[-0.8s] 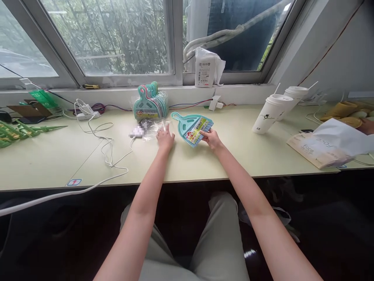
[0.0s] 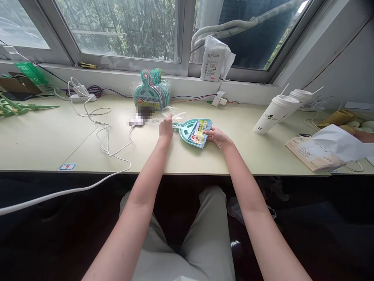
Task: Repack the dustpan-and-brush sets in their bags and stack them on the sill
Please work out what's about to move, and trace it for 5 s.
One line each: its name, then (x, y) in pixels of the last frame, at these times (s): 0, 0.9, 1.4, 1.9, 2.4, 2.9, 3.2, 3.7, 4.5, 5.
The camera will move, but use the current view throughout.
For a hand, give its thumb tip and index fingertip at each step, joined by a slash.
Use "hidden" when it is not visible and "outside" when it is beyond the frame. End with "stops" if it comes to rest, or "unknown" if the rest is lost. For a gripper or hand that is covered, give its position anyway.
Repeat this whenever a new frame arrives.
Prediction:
teal dustpan: (195, 132) (194, 118) (199, 116) (195, 115) (187, 122) (189, 119) (201, 111) stops
teal hand brush with blue bristles: (192, 131) (192, 116) (198, 113) (194, 112) (185, 120) (188, 116) (200, 108) stops
colorful paper label card: (200, 133) (198, 122) (201, 122) (201, 119) (195, 125) (197, 122) (204, 118) stops
clear plastic bag: (164, 119) (179, 114) (189, 111) (185, 105) (184, 110) (189, 109) (201, 103) (201, 107) (197, 105) (197, 105)
right hand: (203, 132)/(202, 129) (200, 123)/(202, 121) (202, 122)/(206, 120) (202, 122)/(202, 119) (198, 126)/(196, 123) (199, 123)/(198, 119) (203, 121)/(206, 117) (212, 117)/(213, 118) (202, 122)/(207, 117) (203, 124)/(209, 117)

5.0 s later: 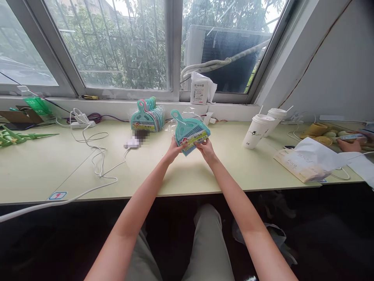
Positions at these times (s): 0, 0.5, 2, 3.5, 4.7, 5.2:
teal dustpan: (191, 133) (192, 131) (191, 133) (185, 136) (188, 145) (196, 136)
teal hand brush with blue bristles: (190, 131) (190, 129) (190, 130) (184, 134) (188, 143) (196, 135)
colorful paper label card: (194, 139) (194, 139) (195, 139) (189, 143) (189, 150) (196, 145)
clear plastic bag: (187, 127) (190, 132) (190, 134) (183, 138) (186, 145) (196, 137)
left hand: (190, 145)/(182, 134) (186, 139)/(184, 132) (187, 142)/(183, 133) (181, 145)/(180, 137) (182, 144)/(185, 142) (189, 152)/(178, 130)

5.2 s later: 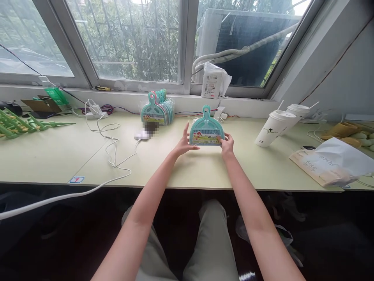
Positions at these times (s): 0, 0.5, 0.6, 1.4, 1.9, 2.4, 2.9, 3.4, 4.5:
teal dustpan: (206, 130) (198, 127) (198, 129) (160, 114) (149, 115) (148, 115) (149, 115) stops
teal hand brush with blue bristles: (206, 129) (199, 125) (198, 126) (160, 112) (148, 113) (147, 113) (148, 113) stops
colorful paper label card: (206, 139) (198, 136) (197, 137) (161, 120) (150, 122) stops
clear plastic bag: (206, 131) (198, 127) (198, 129) (161, 113) (149, 115) (148, 115) (149, 115) stops
left hand: (199, 146)/(188, 123) (186, 134)/(182, 125) (186, 135)/(184, 128) (146, 140)/(136, 130) (143, 141)/(132, 132) (144, 141)/(134, 132) (145, 140)/(135, 132) (145, 140)/(136, 132) (158, 137)/(163, 135)
right hand: (216, 134)/(222, 134) (205, 139)/(211, 131) (204, 141)/(211, 135) (167, 123)/(171, 120) (157, 123)/(159, 117) (157, 120)/(161, 119) (161, 118)/(164, 116) (163, 117)/(164, 119) (188, 133)/(191, 130)

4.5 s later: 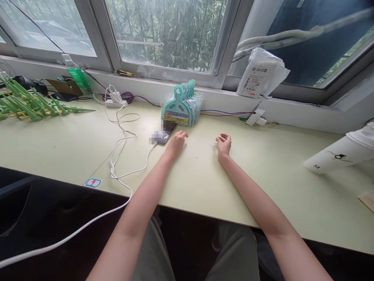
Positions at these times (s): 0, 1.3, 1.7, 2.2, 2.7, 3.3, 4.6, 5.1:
teal dustpan: (177, 109) (175, 110) (170, 115) (212, 126) (227, 151) (219, 136) (232, 137) (243, 148)
teal hand brush with blue bristles: (177, 108) (175, 108) (170, 112) (214, 124) (227, 148) (218, 134) (232, 135) (242, 148)
colorful paper label card: (176, 119) (174, 119) (186, 126) (209, 138) (225, 159) (224, 143) (239, 143) (299, 166)
clear plastic bag: (177, 109) (174, 110) (169, 114) (214, 130) (233, 154) (222, 141) (216, 146) (216, 146)
left hand: (182, 140)/(188, 138) (177, 135)/(183, 132) (178, 136)/(183, 133) (189, 136)/(189, 137) (219, 139)/(216, 139) (203, 131)/(201, 127) (217, 133)/(214, 131) (231, 142)/(229, 140)
right hand: (217, 138)/(221, 136) (184, 110)/(187, 103) (182, 115)/(180, 112) (231, 117)/(233, 115) (239, 139)/(244, 135) (225, 140)/(223, 144) (239, 140)/(238, 140) (264, 139)/(252, 144)

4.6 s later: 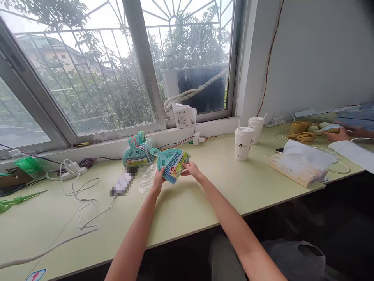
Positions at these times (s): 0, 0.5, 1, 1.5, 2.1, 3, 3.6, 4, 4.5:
teal dustpan: (173, 164) (184, 168) (197, 163) (195, 170) (195, 175) (186, 186) (175, 182) (179, 181) (191, 174)
teal hand brush with blue bristles: (172, 162) (183, 168) (197, 163) (195, 170) (193, 175) (193, 165) (209, 176) (192, 179) (191, 173)
colorful paper label card: (179, 165) (228, 163) stops
clear plastic bag: (148, 177) (148, 177) (153, 178) (143, 178) (134, 184) stops
left hand: (164, 165)/(165, 164) (174, 167)/(177, 166) (169, 179)/(172, 177) (139, 174)/(144, 177) (174, 173)/(176, 171) (175, 178)/(179, 174) (162, 174)/(162, 174) (171, 179)/(170, 183) (171, 180)/(177, 174)
right hand: (181, 163)/(182, 163) (199, 155)/(197, 161) (206, 157)/(209, 160) (206, 163)/(207, 162) (186, 171)/(193, 171) (191, 156)/(192, 158) (201, 172)/(203, 170) (189, 171)/(191, 170) (185, 174)/(183, 172)

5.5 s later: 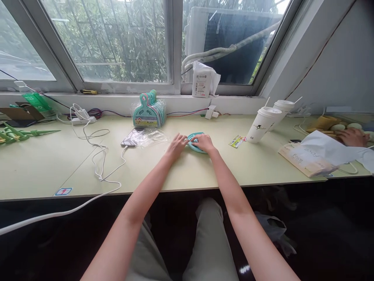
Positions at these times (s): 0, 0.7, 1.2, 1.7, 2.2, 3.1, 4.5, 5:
teal dustpan: (198, 143) (178, 137) (175, 136) (176, 134) (179, 136) (181, 133) stops
teal hand brush with blue bristles: (198, 141) (178, 137) (175, 136) (176, 134) (178, 136) (180, 132) stops
colorful paper label card: (237, 141) (235, 138) (195, 136) (195, 140) (187, 143) (183, 142) (189, 138) (189, 138)
left hand: (183, 145)/(190, 140) (174, 136)/(172, 132) (171, 135)/(168, 133) (174, 133)/(171, 129) (175, 134)/(170, 129) (182, 137)/(174, 130) (181, 139)/(176, 129) (181, 138)/(177, 129)
right hand: (192, 143)/(192, 142) (224, 140)/(225, 136) (201, 141)/(195, 140) (198, 142)/(194, 139) (186, 138)/(183, 129) (182, 136)/(189, 132) (202, 126)/(200, 128) (198, 127)/(203, 125)

